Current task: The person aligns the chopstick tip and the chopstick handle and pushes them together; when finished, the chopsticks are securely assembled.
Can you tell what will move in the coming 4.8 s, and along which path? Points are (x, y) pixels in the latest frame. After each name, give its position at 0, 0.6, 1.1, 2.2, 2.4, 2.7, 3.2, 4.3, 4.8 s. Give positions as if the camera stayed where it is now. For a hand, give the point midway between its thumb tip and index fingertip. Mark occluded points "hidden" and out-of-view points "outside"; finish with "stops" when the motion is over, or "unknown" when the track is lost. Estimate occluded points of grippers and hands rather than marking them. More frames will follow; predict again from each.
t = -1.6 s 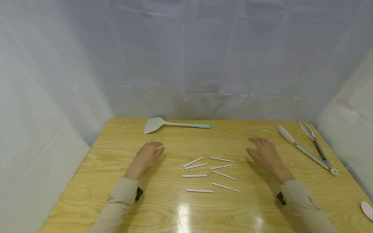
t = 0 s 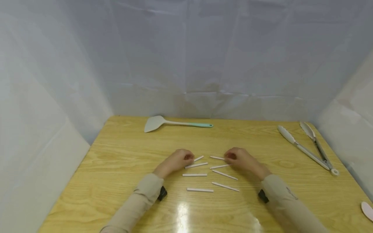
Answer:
pale pink chopstick handle: (195, 160) (194, 160) (194, 159) (197, 155) (197, 155) (198, 155) (199, 154) (199, 152) (201, 151)
pale pink chopstick tip: (221, 159) (221, 159) (221, 158) (218, 155) (219, 155) (218, 155) (218, 154) stops
left hand: (189, 158) (189, 160) (189, 158) (191, 154) (192, 154) (192, 155) (194, 153) (194, 151) (196, 150)
right hand: (220, 157) (217, 158) (217, 157) (215, 155) (216, 154) (215, 154) (213, 154) stops

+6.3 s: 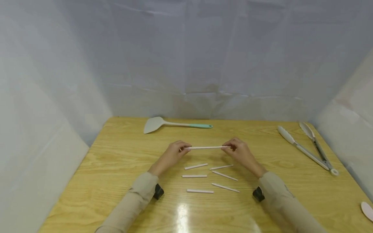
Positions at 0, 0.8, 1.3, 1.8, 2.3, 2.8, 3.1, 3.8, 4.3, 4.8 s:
left hand: (186, 147) (188, 148) (188, 149) (187, 149) (187, 148) (187, 148) (185, 146) (185, 151) (187, 160) (188, 165)
right hand: (216, 147) (217, 147) (215, 148) (215, 149) (215, 149) (216, 149) (216, 148) (217, 153) (217, 162) (218, 164)

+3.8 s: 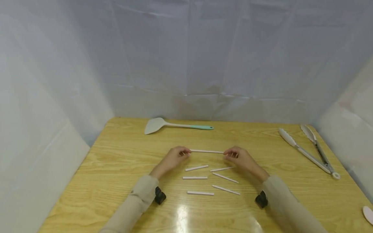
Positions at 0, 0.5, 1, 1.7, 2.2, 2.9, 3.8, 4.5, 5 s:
pale pink chopstick handle: (197, 168) (197, 168) (197, 168) (197, 164) (197, 163) (198, 162) (198, 159) stops
pale pink chopstick tip: (221, 169) (221, 169) (221, 170) (220, 164) (219, 162) (219, 161) stops
left hand: (186, 153) (188, 161) (189, 166) (189, 164) (190, 163) (189, 162) (193, 159) stops
right hand: (218, 155) (218, 164) (218, 166) (218, 164) (215, 163) (217, 161) (215, 158) stops

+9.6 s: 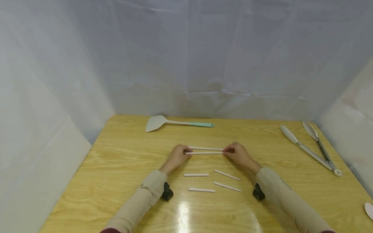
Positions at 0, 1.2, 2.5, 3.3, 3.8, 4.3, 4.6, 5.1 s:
pale pink chopstick handle: (196, 175) (196, 175) (196, 175) (197, 175) (197, 174) (198, 169) (199, 167) (199, 165)
pale pink chopstick tip: (227, 175) (227, 175) (227, 175) (224, 173) (224, 173) (222, 167) stops
left hand: (187, 152) (185, 151) (188, 172) (189, 173) (189, 172) (190, 168) (191, 166) (190, 165)
right hand: (217, 152) (218, 153) (219, 172) (219, 172) (219, 171) (216, 167) stops

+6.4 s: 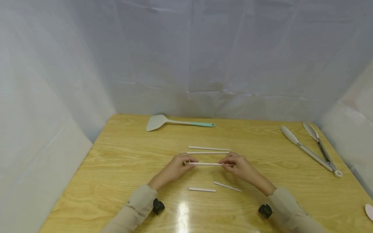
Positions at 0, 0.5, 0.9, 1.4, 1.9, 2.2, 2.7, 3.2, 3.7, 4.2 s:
right hand: (215, 163) (214, 162) (214, 162) (213, 162) (213, 161) (213, 162) (215, 162) (217, 161) (220, 159) (220, 158)

